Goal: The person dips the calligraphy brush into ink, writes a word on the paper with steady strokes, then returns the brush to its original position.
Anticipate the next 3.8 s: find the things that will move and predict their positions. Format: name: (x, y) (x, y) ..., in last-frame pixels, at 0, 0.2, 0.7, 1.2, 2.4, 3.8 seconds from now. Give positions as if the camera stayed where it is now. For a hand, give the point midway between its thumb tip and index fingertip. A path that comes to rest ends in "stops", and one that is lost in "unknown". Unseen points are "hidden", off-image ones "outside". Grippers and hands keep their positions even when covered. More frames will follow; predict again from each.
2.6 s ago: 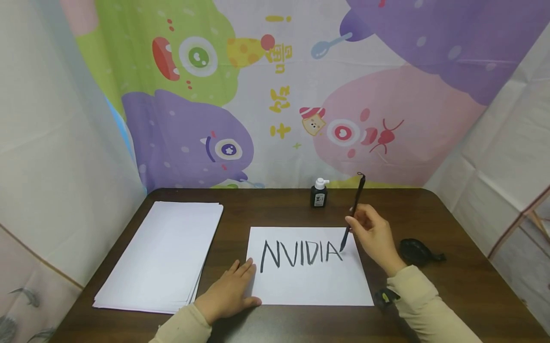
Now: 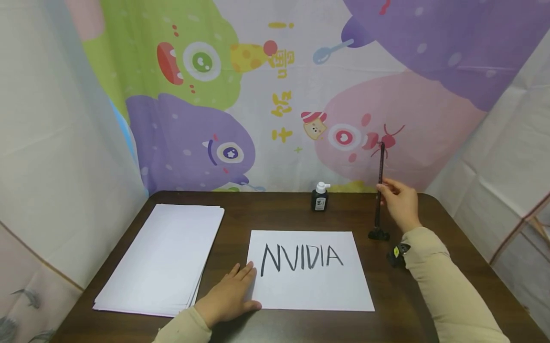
dark calligraphy brush: (380, 191) (379, 195) (377, 205) (375, 211) (376, 215) (373, 222)
right hand: (371, 181) (371, 186) (368, 197) (367, 203) (368, 207) (368, 211)

